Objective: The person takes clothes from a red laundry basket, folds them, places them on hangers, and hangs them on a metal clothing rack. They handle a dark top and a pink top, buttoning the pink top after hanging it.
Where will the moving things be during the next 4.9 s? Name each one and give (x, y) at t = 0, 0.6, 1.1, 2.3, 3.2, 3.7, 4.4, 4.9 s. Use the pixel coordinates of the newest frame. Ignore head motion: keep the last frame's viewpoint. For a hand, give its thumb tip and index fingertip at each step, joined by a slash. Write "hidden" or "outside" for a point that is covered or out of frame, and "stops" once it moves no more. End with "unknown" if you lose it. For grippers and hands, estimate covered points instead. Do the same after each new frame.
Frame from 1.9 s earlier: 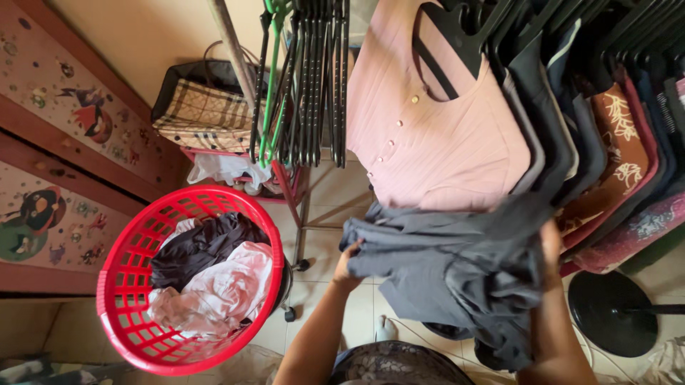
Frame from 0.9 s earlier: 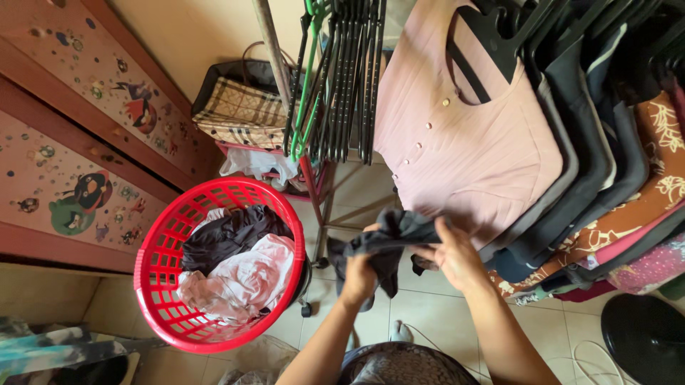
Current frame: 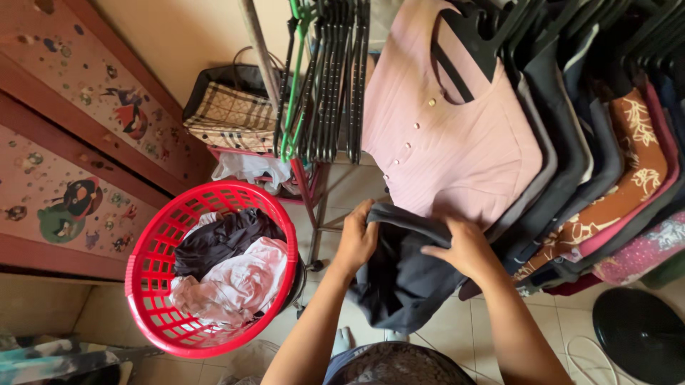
dark gray top: (405, 265) (385, 255) (387, 253) (386, 267) (373, 258) (394, 237) (410, 222) (387, 236)
left hand: (376, 219)/(378, 207) (347, 228)/(352, 217) (362, 237)/(353, 227) (381, 272)/(381, 255) (357, 233)/(372, 233) (353, 243)/(326, 256) (386, 245)/(395, 254) (370, 244)/(378, 224)
right hand: (424, 240)/(432, 217) (413, 248)/(421, 222) (412, 235)/(412, 223) (410, 241)/(404, 231) (406, 248)/(405, 248) (438, 211)/(430, 188) (448, 185)/(443, 162) (439, 204)/(449, 195)

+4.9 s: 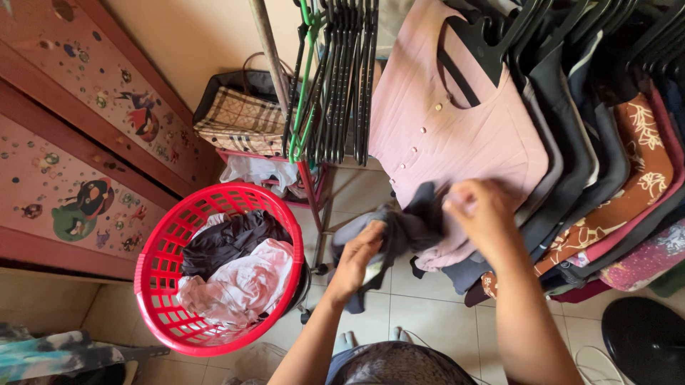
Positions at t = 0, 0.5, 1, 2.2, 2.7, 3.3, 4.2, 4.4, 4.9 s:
dark gray top: (391, 237) (379, 237) (398, 271) (379, 263) (392, 262) (406, 230) (368, 275) (369, 273) (365, 269)
black plastic hanger: (370, 83) (370, 83) (370, 83) (370, 83) (370, 83) (370, 83) (370, 83) (370, 83) (399, 78)
left hand: (374, 245)/(382, 226) (374, 234)/(371, 202) (397, 253)/(381, 228) (394, 227)/(405, 245) (386, 237)/(397, 235) (343, 241)/(345, 241) (340, 246)/(333, 222) (354, 249)/(357, 225) (346, 249)/(356, 224)
right hand: (443, 206)/(452, 197) (396, 236)/(390, 227) (408, 211)/(407, 205) (400, 257)/(395, 244) (398, 242)/(384, 233) (478, 196)/(500, 179) (371, 252)/(369, 237) (387, 131)/(394, 114) (409, 102)/(407, 89)

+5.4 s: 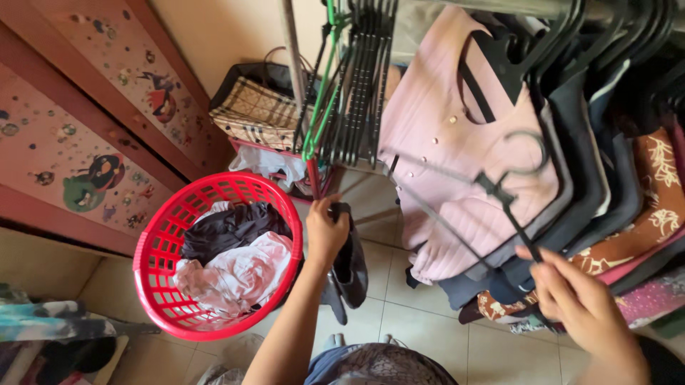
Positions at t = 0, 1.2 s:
dark gray top: (348, 262) (372, 263)
black plastic hanger: (482, 216) (435, 260)
left hand: (341, 210)/(337, 196) (388, 228)/(373, 221)
right hand: (546, 276)/(529, 256) (475, 275)/(437, 272)

